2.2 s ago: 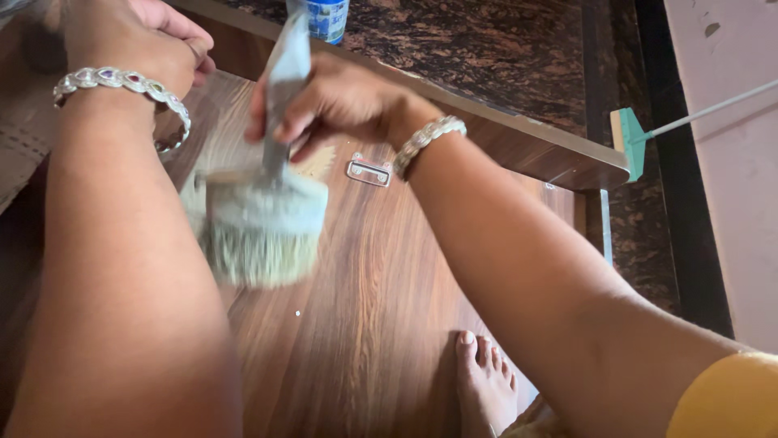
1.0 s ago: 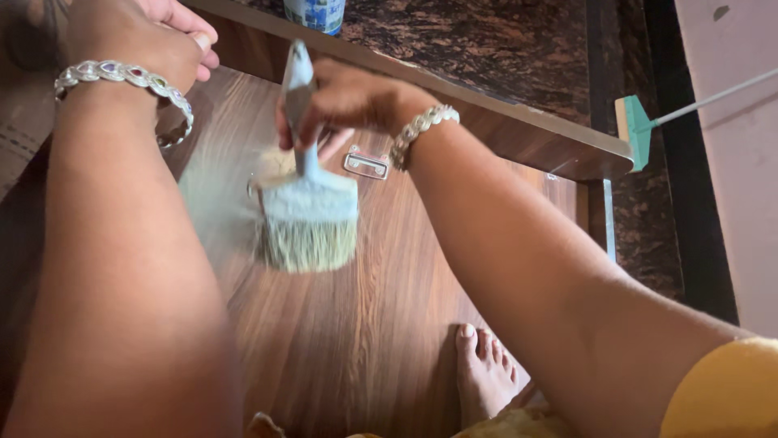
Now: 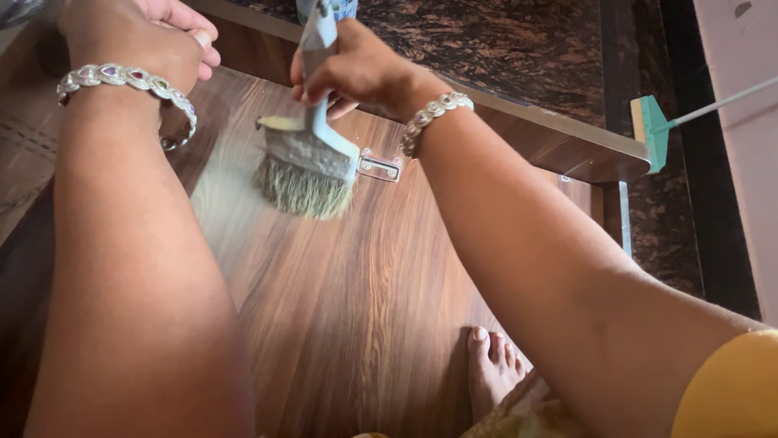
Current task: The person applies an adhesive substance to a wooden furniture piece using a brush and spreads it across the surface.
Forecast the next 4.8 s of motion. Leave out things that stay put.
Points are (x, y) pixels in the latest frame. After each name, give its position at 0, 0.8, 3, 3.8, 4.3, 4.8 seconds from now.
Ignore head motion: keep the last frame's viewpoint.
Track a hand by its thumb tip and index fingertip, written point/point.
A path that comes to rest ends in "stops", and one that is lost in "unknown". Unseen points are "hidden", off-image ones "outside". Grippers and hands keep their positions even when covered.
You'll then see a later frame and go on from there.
wide paintbrush with pale blue handle: (312, 131) (301, 89) (340, 72) (122, 156) (187, 129) (154, 193)
left hand: (193, 35)/(207, 42) (207, 50)/(216, 51) (214, 159)/(217, 144) (206, 434)/(196, 434) (188, 210)/(152, 190) (73, 266)/(61, 256)
right hand: (311, 93)/(298, 78) (297, 42)/(294, 29) (334, 10)/(334, 27) (89, 97)/(83, 82) (168, 77)/(163, 60) (150, 162)/(149, 146)

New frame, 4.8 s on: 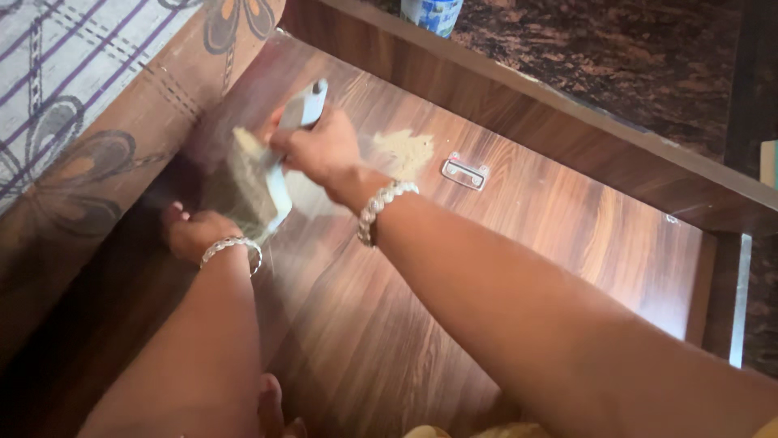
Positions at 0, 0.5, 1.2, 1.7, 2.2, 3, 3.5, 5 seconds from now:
wide paintbrush with pale blue handle: (270, 164) (369, 88) (419, 105) (429, 142) (371, 70) (425, 99) (361, 80) (432, 104)
left hand: (187, 215)/(180, 206) (213, 203)/(204, 195) (247, 192)/(230, 182) (296, 150)/(303, 141) (398, 97)/(342, 30) (413, 116)/(410, 75) (371, 75)/(337, 61) (445, 133)/(455, 112)
right hand: (272, 137)/(274, 123) (375, 42)/(383, 30) (433, 53)/(436, 43) (440, 93)/(437, 78) (358, 10)/(355, 17) (467, 72)/(466, 82) (478, 84)/(472, 89) (498, 61)/(484, 70)

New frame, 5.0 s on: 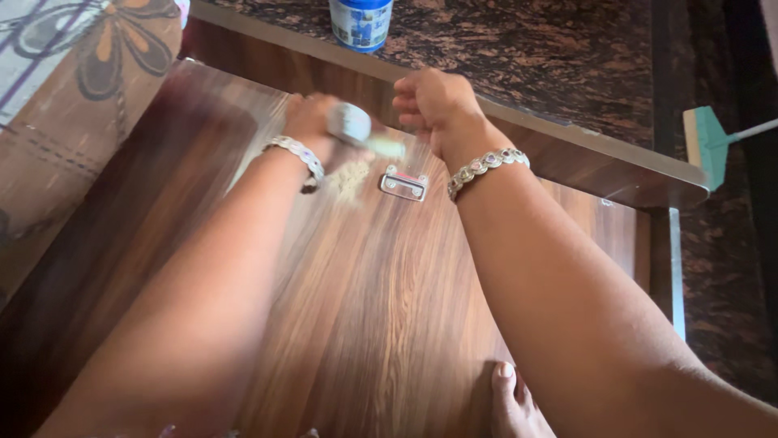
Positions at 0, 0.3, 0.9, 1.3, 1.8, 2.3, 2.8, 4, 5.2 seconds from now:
wide paintbrush with pale blue handle: (349, 128) (296, 97) (283, 84) (323, 88) (337, 58) outside outside (626, 44) (589, 10)
left hand: (368, 155)/(375, 133) (318, 118)/(301, 96) (306, 113)/(283, 96) (335, 121)/(321, 88) (355, 80)/(337, 54) outside outside (628, 79)/(630, 71) (589, 16)/outside
right hand: (406, 79)/(396, 88) (380, 94)/(375, 102) (373, 83)/(372, 91) (360, 93)/(360, 103) (353, 71)/(345, 82) outside outside (653, 61)/(644, 56) (592, 38)/outside

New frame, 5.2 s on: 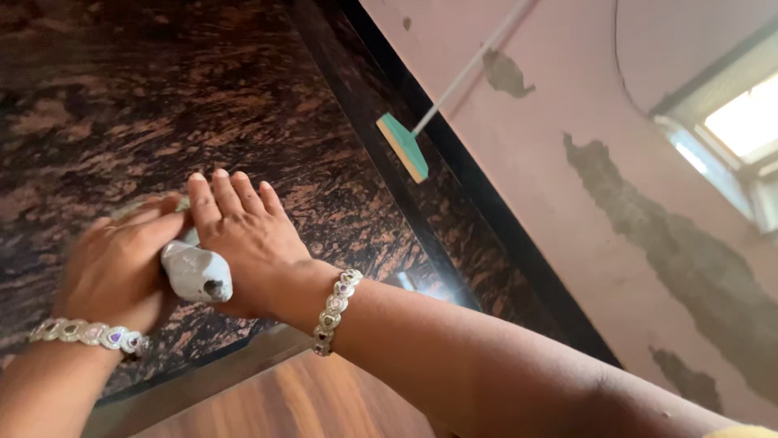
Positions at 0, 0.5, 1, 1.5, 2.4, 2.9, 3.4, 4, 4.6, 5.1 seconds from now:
wide paintbrush with pale blue handle: (185, 249) (491, 176) outside outside outside outside outside outside outside outside
left hand: (193, 247)/(191, 221) (476, 181)/(484, 162) (770, 152)/(756, 147) outside outside outside outside outside outside outside
right hand: (210, 281)/(201, 173) (512, 178)/(534, 123) outside outside outside outside outside outside outside outside

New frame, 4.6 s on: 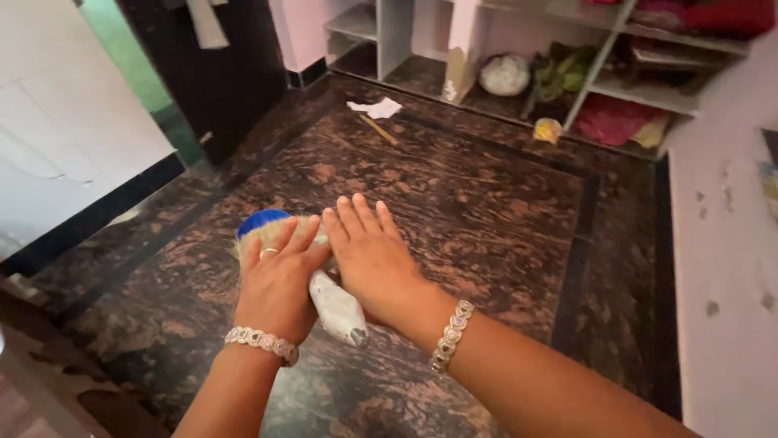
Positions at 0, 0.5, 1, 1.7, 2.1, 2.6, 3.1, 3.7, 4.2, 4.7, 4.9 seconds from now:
wide paintbrush with pale blue handle: (316, 277) (274, 218) (344, 148) (402, 81) (410, 41) (432, 18) (426, 0) outside outside outside outside
left hand: (322, 278)/(333, 243) (279, 222)/(292, 189) (350, 147)/(361, 123) (404, 84)/(414, 66) (414, 44)/(423, 27) (435, 16)/(447, 1) outside outside outside outside outside
right hand: (347, 256)/(330, 207) (296, 215)/(290, 162) (367, 144)/(359, 101) (423, 71)/(418, 44) (432, 35)/(431, 12) (449, 13)/outside outside outside outside outside outside

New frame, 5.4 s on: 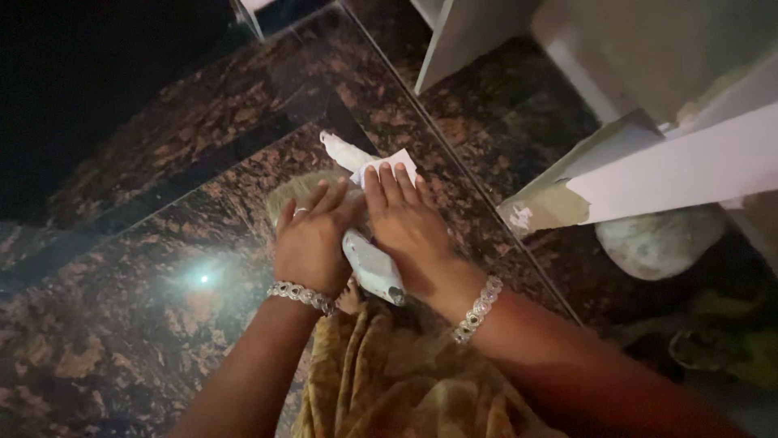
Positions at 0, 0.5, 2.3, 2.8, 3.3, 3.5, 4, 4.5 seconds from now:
wide paintbrush with pale blue handle: (348, 237) (361, 191) (382, 178) (383, 182) (383, 185) (382, 186) (379, 185) (363, 178)
white sheet of paper: (391, 167) (391, 167) (391, 167) (391, 167) (404, 170) (405, 169) (421, 171) (380, 160)
left hand: (347, 238)/(362, 200) (355, 185)/(367, 160) (376, 175)/(380, 172) (377, 178)/(380, 171) (378, 178)/(380, 171) (378, 179)/(380, 173) (371, 181)/(375, 169) (358, 182)/(359, 160)
right hand: (375, 220)/(374, 170) (365, 183)/(374, 143) unknown

